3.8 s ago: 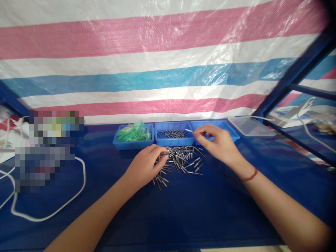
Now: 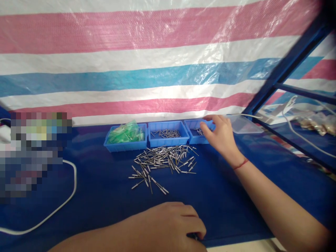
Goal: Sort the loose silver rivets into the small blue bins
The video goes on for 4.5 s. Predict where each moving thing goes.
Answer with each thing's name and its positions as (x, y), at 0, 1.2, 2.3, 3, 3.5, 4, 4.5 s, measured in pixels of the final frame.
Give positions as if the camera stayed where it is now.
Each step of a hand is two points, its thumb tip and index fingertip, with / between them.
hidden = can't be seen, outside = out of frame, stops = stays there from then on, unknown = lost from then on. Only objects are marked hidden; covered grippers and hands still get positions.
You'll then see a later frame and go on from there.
silver rivet: (196, 237) (169, 153) (167, 150) hidden hidden hidden hidden
left hand: outside (166, 160)/(167, 157) (166, 162)/(165, 155) (161, 182)/(164, 177) (161, 194)/(151, 153) (168, 174)/(166, 159) (167, 165)/(167, 158)
right hand: (203, 124)/(203, 120) (170, 156)/(168, 156) (175, 151)/(171, 152) (179, 159)/(179, 153) (181, 181)/(181, 163) (171, 167)/(172, 171) (172, 159)/(170, 161)

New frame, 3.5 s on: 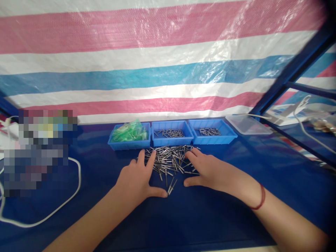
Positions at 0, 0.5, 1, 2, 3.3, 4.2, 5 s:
left hand: (164, 194)/(155, 152) (172, 173)/(169, 159) (170, 164)/(170, 157) (167, 159)/(167, 160) (148, 170)/(145, 176) (170, 165)/(166, 165) (164, 159)/(165, 158)
right hand: (185, 181)/(185, 163) (174, 167)/(175, 170) (176, 159)/(174, 161) (175, 156)/(173, 158) (173, 161)/(171, 163) (169, 160)/(171, 165) (169, 161)/(168, 161)

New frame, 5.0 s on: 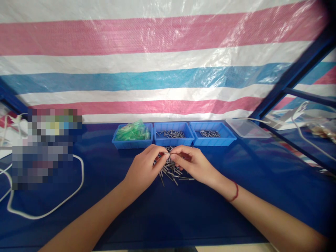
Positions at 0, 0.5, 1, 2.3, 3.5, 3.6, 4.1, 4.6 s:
silver rivet: (170, 153) (205, 123) hidden hidden hidden hidden hidden hidden
left hand: (166, 157)/(167, 156) (159, 166)/(161, 169) (163, 175)/(163, 178) (170, 158)/(170, 157) (188, 183)/(187, 183) (187, 179)/(186, 180) (167, 156)/(170, 156) (169, 155)/(168, 152)
right hand: (171, 159)/(170, 159) (207, 126)/(207, 126) (183, 147)/(180, 148) (174, 155)/(173, 155) (190, 140)/(187, 137) (187, 144)/(184, 142) (177, 159)/(176, 159) (173, 159)/(172, 164)

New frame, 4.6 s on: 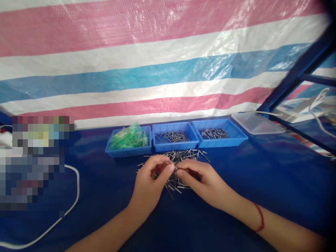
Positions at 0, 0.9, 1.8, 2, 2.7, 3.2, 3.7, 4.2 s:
silver rivet: hidden hidden hidden hidden hidden (176, 165) (172, 164) (201, 130)
left hand: (171, 168)/(170, 163) (169, 167)/(170, 165) (173, 181)/(172, 175) (170, 175)/(167, 175) (165, 164)/(166, 166) (174, 170)/(176, 171) (170, 167)/(171, 167) (188, 201)/(190, 184)
right hand: (177, 173)/(176, 178) (182, 167)/(182, 171) (185, 152)/(184, 156) (182, 165)/(182, 170) (179, 165)/(182, 167) (181, 165)/(184, 172) (179, 168)/(179, 172) (205, 132)/(206, 133)

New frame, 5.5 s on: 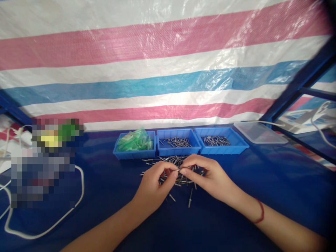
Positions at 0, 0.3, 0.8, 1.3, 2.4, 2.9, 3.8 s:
silver rivet: (177, 170) (179, 171) (193, 144) hidden hidden hidden hidden
left hand: (176, 174)/(178, 174) (179, 176)/(181, 180) (182, 183)/(184, 169) (202, 214)/(209, 204) (178, 171)/(172, 166) (177, 170)/(175, 170) (182, 186)/(183, 176)
right hand: (183, 172)/(182, 174) (183, 172)/(182, 173) (200, 148)/(198, 149) (200, 146)/(199, 145) (181, 172)/(180, 174) (177, 179)/(174, 183) (210, 138)/(210, 140)

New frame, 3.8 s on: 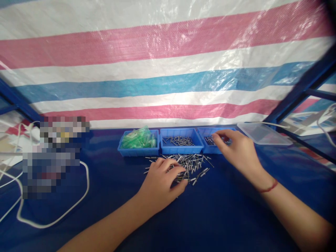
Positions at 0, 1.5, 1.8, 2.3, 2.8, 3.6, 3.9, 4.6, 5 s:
silver rivet: hidden (181, 166) (180, 166) (188, 156) hidden hidden hidden hidden hidden
left hand: (185, 182)/(186, 173) (176, 164)/(176, 159) (177, 164)/(180, 164) (180, 169)/(181, 165) (179, 179)/(179, 176) (180, 168)/(178, 163) (181, 167)/(178, 168) (181, 165)/(181, 164) (184, 178)/(185, 171)
right hand: (214, 137)/(213, 139) (183, 171)/(185, 179) (183, 172)/(181, 176) (196, 155)/(194, 157) (219, 134)/(219, 132) (184, 172)/(183, 177) (182, 176)/(180, 180) (186, 169)/(185, 172) (217, 135)/(215, 138)

